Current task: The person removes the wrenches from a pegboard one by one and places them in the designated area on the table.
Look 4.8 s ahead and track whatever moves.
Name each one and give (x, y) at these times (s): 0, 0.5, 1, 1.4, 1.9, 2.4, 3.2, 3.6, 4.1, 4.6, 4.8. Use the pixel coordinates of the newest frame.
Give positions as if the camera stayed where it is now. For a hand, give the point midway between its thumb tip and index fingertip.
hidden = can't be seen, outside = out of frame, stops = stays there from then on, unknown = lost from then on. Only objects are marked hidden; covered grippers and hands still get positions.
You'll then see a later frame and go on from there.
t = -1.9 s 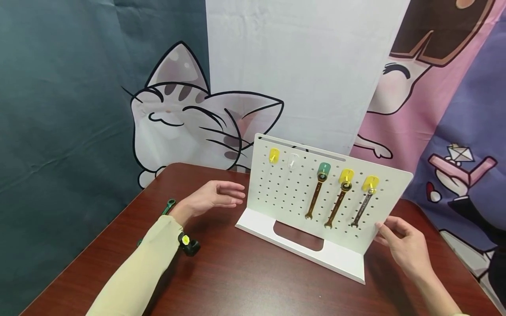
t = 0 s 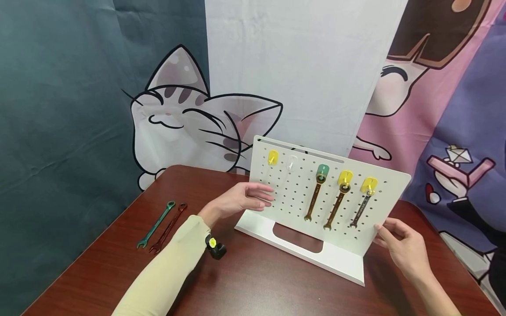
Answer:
left hand: (269, 199) (276, 200) (285, 200) (289, 200) (296, 199) (298, 199) (307, 199) (310, 199) (313, 198) stops

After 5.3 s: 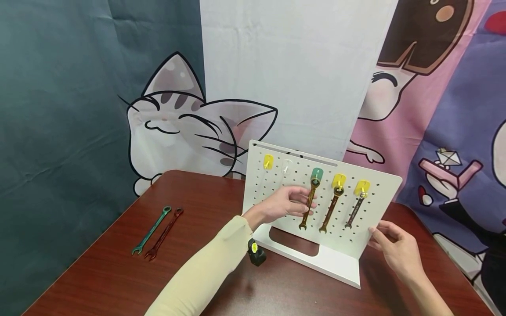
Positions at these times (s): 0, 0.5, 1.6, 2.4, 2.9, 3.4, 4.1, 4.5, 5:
gold combination wrench: (309, 205) (307, 206) (307, 208) (306, 210) (307, 210) (306, 210) (308, 208) (306, 206) (298, 208)

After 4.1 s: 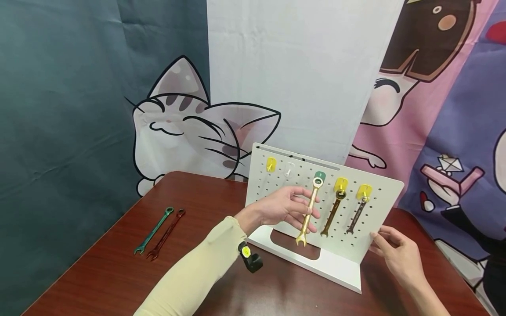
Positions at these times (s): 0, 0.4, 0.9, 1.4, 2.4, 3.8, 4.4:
gold combination wrench: (310, 211) (309, 208) (300, 210) (291, 219) (283, 225) (259, 229) (249, 231)
left hand: (317, 206) (316, 205) (306, 205) (298, 216) (289, 223) (264, 226) (254, 228)

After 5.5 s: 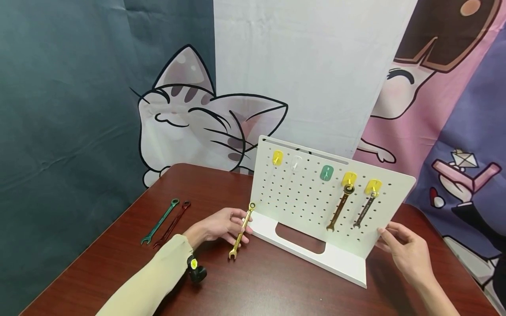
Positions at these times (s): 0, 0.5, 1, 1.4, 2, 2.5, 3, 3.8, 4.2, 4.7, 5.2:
gold combination wrench: (243, 230) (235, 231) (227, 230) (223, 229) (213, 229) (203, 227) (197, 226) (188, 224) (185, 224) stops
left hand: (247, 228) (239, 228) (232, 227) (227, 226) (217, 224) (208, 223) (201, 222) (191, 220) (187, 220) (185, 222) (183, 222)

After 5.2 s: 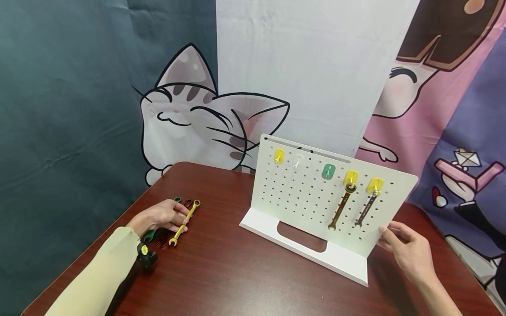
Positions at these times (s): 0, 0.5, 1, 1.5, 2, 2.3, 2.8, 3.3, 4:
left hand: (185, 220) (185, 221) (184, 222) (180, 222) (178, 222) (177, 218) (192, 211) (207, 210) (222, 208)

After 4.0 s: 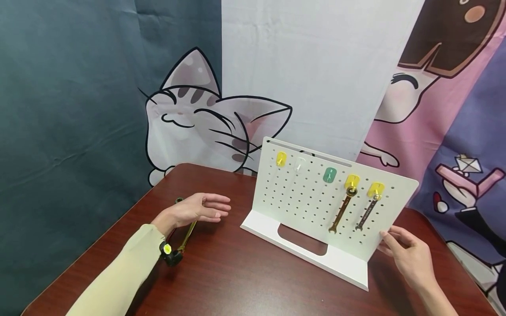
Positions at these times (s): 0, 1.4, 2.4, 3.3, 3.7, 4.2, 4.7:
left hand: (224, 209) (255, 207) (272, 207) (286, 208) (294, 210) (303, 212) (312, 212)

